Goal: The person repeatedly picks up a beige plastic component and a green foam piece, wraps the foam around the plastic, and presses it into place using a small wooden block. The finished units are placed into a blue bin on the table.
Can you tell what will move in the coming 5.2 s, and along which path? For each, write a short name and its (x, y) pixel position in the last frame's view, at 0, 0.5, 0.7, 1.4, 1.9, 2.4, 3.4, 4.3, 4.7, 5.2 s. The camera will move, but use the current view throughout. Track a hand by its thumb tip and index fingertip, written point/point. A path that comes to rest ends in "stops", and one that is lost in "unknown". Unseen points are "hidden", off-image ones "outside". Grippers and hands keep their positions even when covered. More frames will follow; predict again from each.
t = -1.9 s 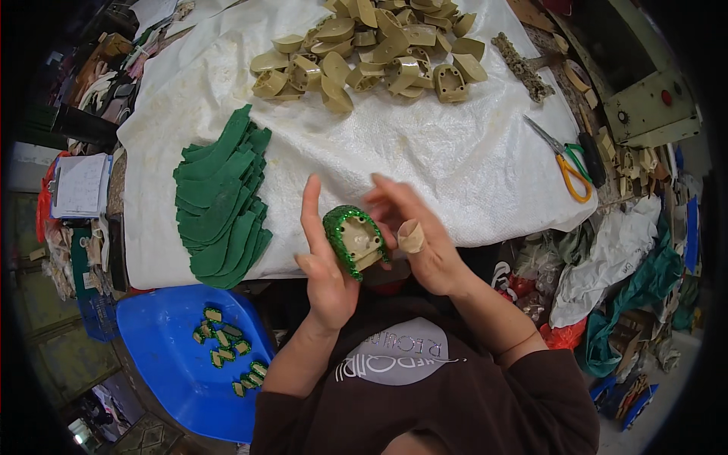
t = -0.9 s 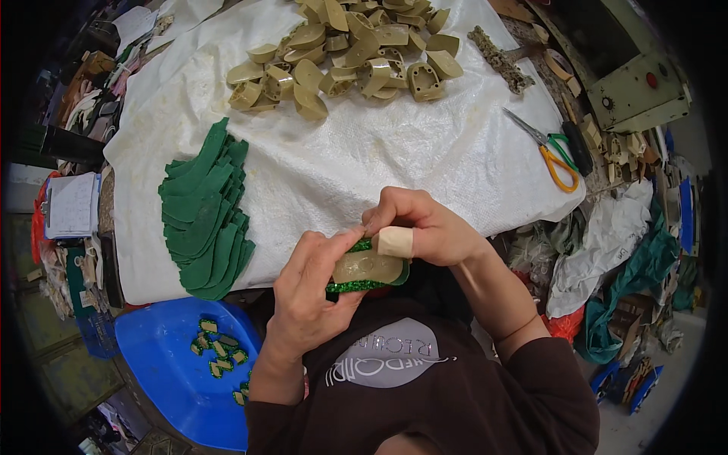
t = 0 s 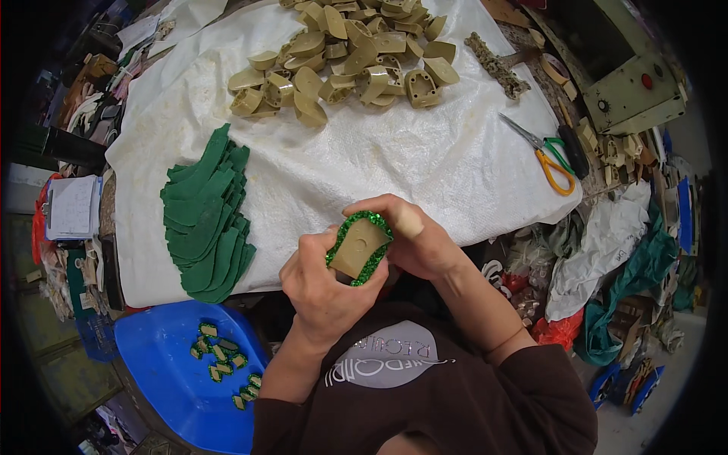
beige heel wrapped in green glitter: (358, 247) (349, 242) (349, 243) (344, 238) (238, 291) hidden hidden hidden hidden hidden
curved green strip: hidden hidden hidden hidden hidden (196, 205) (298, 216) (306, 219) (317, 225) (310, 229)
beige plastic heel: hidden hidden hidden hidden hidden hidden hidden hidden (454, 178) (372, 247)
beige plastic heel: hidden hidden hidden hidden hidden hidden hidden (422, 121) (433, 141) (424, 155)
left hand: (374, 251)/(337, 238) (368, 240)/(329, 235) (369, 237)/(330, 237) (354, 259)/(335, 232) (242, 301)/(220, 289) (203, 302)/(189, 287) (297, 217)/(301, 188) (284, 223)/(311, 196) (288, 224)/(316, 199) (289, 237)/(316, 207)
right hand: (391, 207)/(351, 219) (371, 217)/(340, 205) (360, 235)/(339, 205) (354, 252)/(350, 223) (306, 252)/(289, 224) (229, 207)/(206, 199) (393, 89)/(382, 65) (448, 153)/(437, 138) (450, 168)/(443, 157) (385, 243)/(383, 221)

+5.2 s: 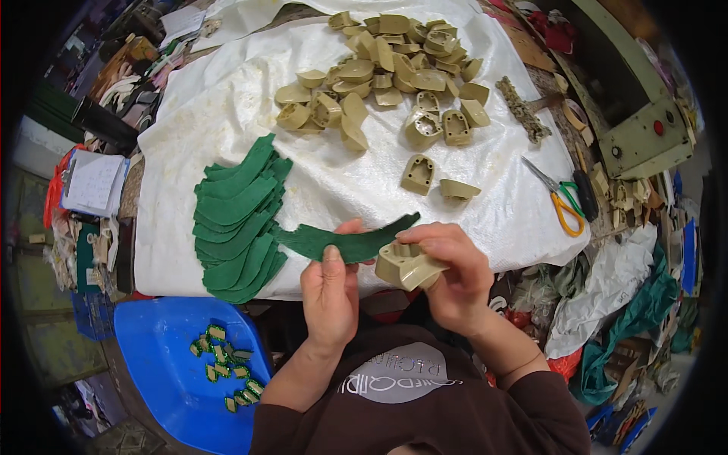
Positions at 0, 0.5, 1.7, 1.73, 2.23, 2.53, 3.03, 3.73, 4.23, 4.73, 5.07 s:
curved green strip: (347, 245) (338, 259) (367, 246) (367, 246) (353, 279) (345, 299) (395, 260) (386, 257) (379, 280) (371, 275) (389, 265)
beige plastic heel: (407, 266) (387, 272) (377, 253) (376, 253) (374, 287) (362, 269) (379, 285) (381, 265) (384, 288) (384, 266) (397, 274)
left hand: (327, 249)/(354, 225) (345, 263)/(372, 232) (364, 275)/(363, 255) (364, 274)/(363, 254) (376, 285)/(364, 285) (367, 283)/(360, 281) (380, 298)/(375, 295) (372, 276)/(372, 280) (382, 289)/(375, 289) (391, 271)/(370, 269) (396, 283)/(385, 276)
right hand: (416, 265)/(422, 244) (395, 264)/(397, 258) (405, 267)/(382, 246) (407, 266)/(382, 245) (402, 293)/(374, 281) (395, 274)/(373, 261) (422, 248)/(401, 245) (405, 268)/(382, 250) (390, 277)/(374, 233) (394, 275)/(391, 260) (406, 284)/(403, 264)

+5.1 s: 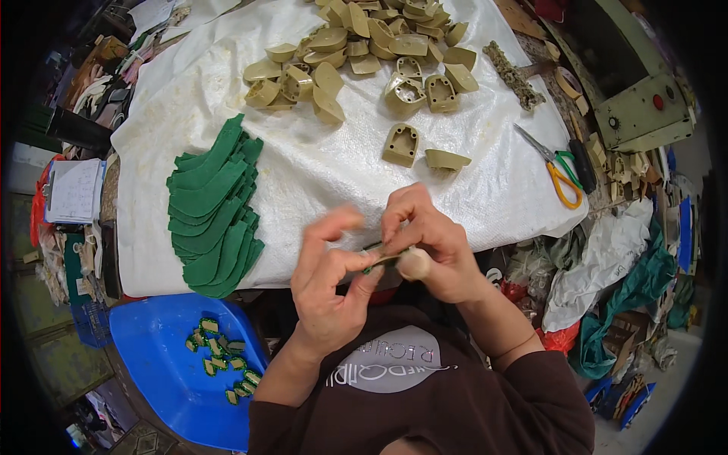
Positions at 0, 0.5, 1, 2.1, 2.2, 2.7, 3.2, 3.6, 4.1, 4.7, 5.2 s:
curved green strip: (371, 248) (348, 251) (354, 274) (386, 234) (354, 274) (370, 279) (388, 266) (378, 266) (332, 273) hidden hidden
beige plastic heel: (381, 257) (369, 266) (377, 286) (365, 245) (354, 254) (366, 261) (374, 250) (363, 247) (311, 273) hidden hidden
left hand: (381, 267)/(368, 260) (350, 270)/(347, 207) (340, 293)/(346, 201) (379, 279)/(336, 213) (363, 274)/(340, 222) (371, 276)/(357, 234) (385, 254)/(355, 239) (380, 249)/(345, 241) (332, 275)/(286, 264) (197, 285)/(179, 268) (225, 248)/(202, 226)
right hand: (392, 268)/(386, 246) (381, 288)/(375, 215) (361, 256)/(351, 256) (373, 264)/(363, 216) (381, 253)/(362, 216) (377, 231)/(374, 234) (382, 221)/(360, 214) (376, 229)/(354, 207) (334, 272)/(310, 231) (226, 178)/(215, 167) (238, 170)/(230, 159)

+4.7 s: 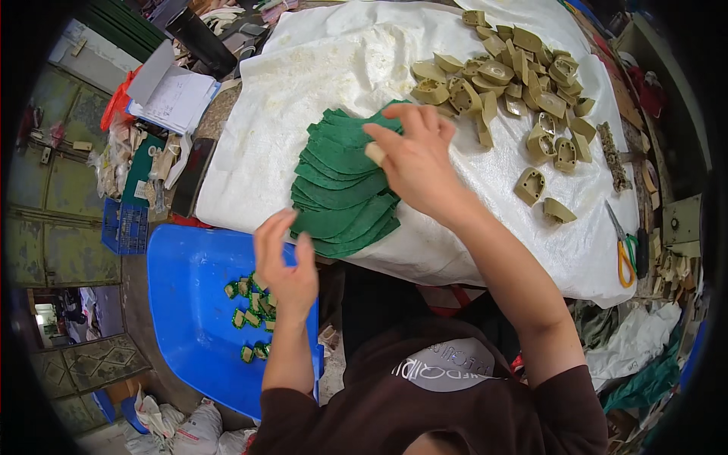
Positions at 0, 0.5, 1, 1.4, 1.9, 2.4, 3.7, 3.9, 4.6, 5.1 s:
beige plastic heel: (559, 210) (559, 210) (559, 210) (557, 208) (552, 198) (546, 234) (488, 264) (492, 257) (494, 257) (475, 269)
curved green strip: (347, 157) (359, 158) (409, 170) (428, 241) (445, 227) (453, 227) (450, 247) (457, 242) (470, 262) (460, 263)
left hand: (303, 236)/(293, 213) (351, 212)/(337, 183) (370, 216)/(343, 174) (411, 211)/(433, 196) (440, 214)/(459, 205) (448, 218)/(468, 203) (465, 253)/(483, 229) (459, 245)/(471, 226) (486, 263)/(493, 247) (481, 280)/(481, 279)
right hand: (380, 150)/(372, 136) (398, 148)/(395, 135) (440, 192)/(435, 176) (568, 214)/(570, 191) (564, 221)/(565, 197) (553, 241)/(552, 229) (491, 264)/(509, 255) (495, 268)/(506, 253) (498, 270)/(502, 252) (489, 287)/(488, 272)

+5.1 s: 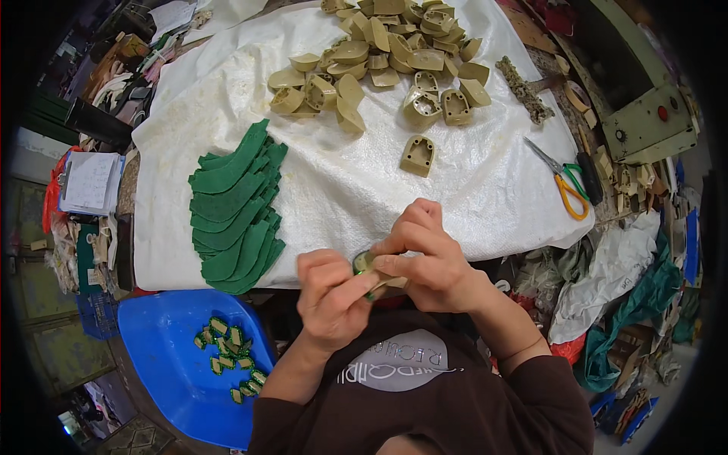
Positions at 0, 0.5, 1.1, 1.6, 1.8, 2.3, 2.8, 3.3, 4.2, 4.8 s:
beige plastic heel: (367, 267) (355, 259) (381, 255) (386, 279) (382, 277) (379, 252) (375, 253) (380, 265) (373, 267) (380, 267)
curved green strip: (358, 263) (382, 226) (382, 242) (391, 263) (405, 277) (363, 256) (393, 254) (362, 254) (360, 237) (358, 247)
left hand: (376, 277)/(367, 280) (364, 272)/(346, 276) (374, 270)/(376, 268) (386, 287)/(370, 289) (382, 276)/(377, 273) (379, 256)/(363, 249) (378, 268)/(367, 261) (362, 257)/(357, 208) (348, 254)/(340, 203) (357, 270)/(345, 214)
right hand: (392, 280)/(376, 269) (407, 247)/(400, 231) (407, 262)/(383, 236) (399, 280)/(379, 241) (387, 260)/(372, 234) (393, 251)/(393, 235) (404, 265)/(398, 217) (383, 295)/(390, 219) (389, 259)/(359, 230) (388, 241)/(357, 232)

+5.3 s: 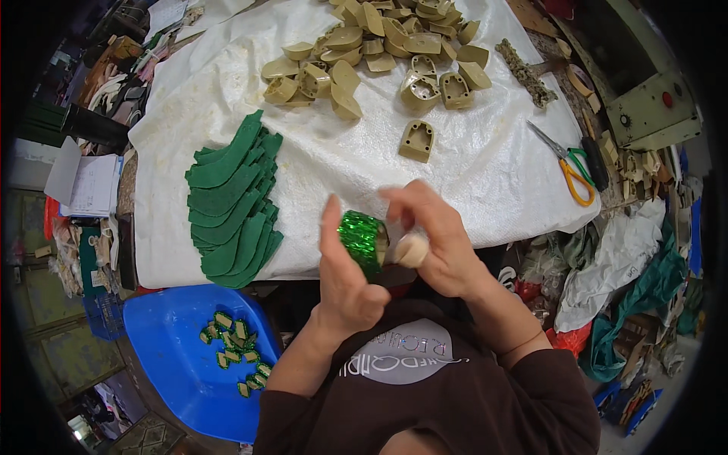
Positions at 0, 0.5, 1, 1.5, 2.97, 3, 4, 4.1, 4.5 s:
beige plastic heel: (375, 242) (384, 255) (384, 258) (390, 250) hidden hidden hidden hidden hidden
beige plastic heel: (416, 141) (416, 141) (416, 141) (416, 141) (416, 141) (416, 141) (415, 147) (418, 146) (482, 124)
curved green strip: (358, 239) (375, 272) (392, 232) (395, 222) hidden hidden hidden hidden hidden
curved green strip: hidden hidden hidden hidden (220, 198) (220, 198) (321, 215) (330, 206) (350, 204)
left hand: (386, 302)/(328, 199) (384, 269)/(376, 226) (399, 269)/(372, 237) (401, 248)/(369, 234) (217, 295)/(195, 284) (216, 286)/(194, 272) (308, 216)/(323, 187) (318, 210)/(333, 182) (335, 208)/(358, 185)
right hand: (379, 248)/(373, 197) (400, 220)/(386, 227) (408, 225)/(391, 232) (414, 214)/(381, 214) (258, 184)/(242, 172) (252, 181)/(237, 171) (434, 149)/(405, 128) (431, 163)/(407, 135) (488, 125)/(487, 97)

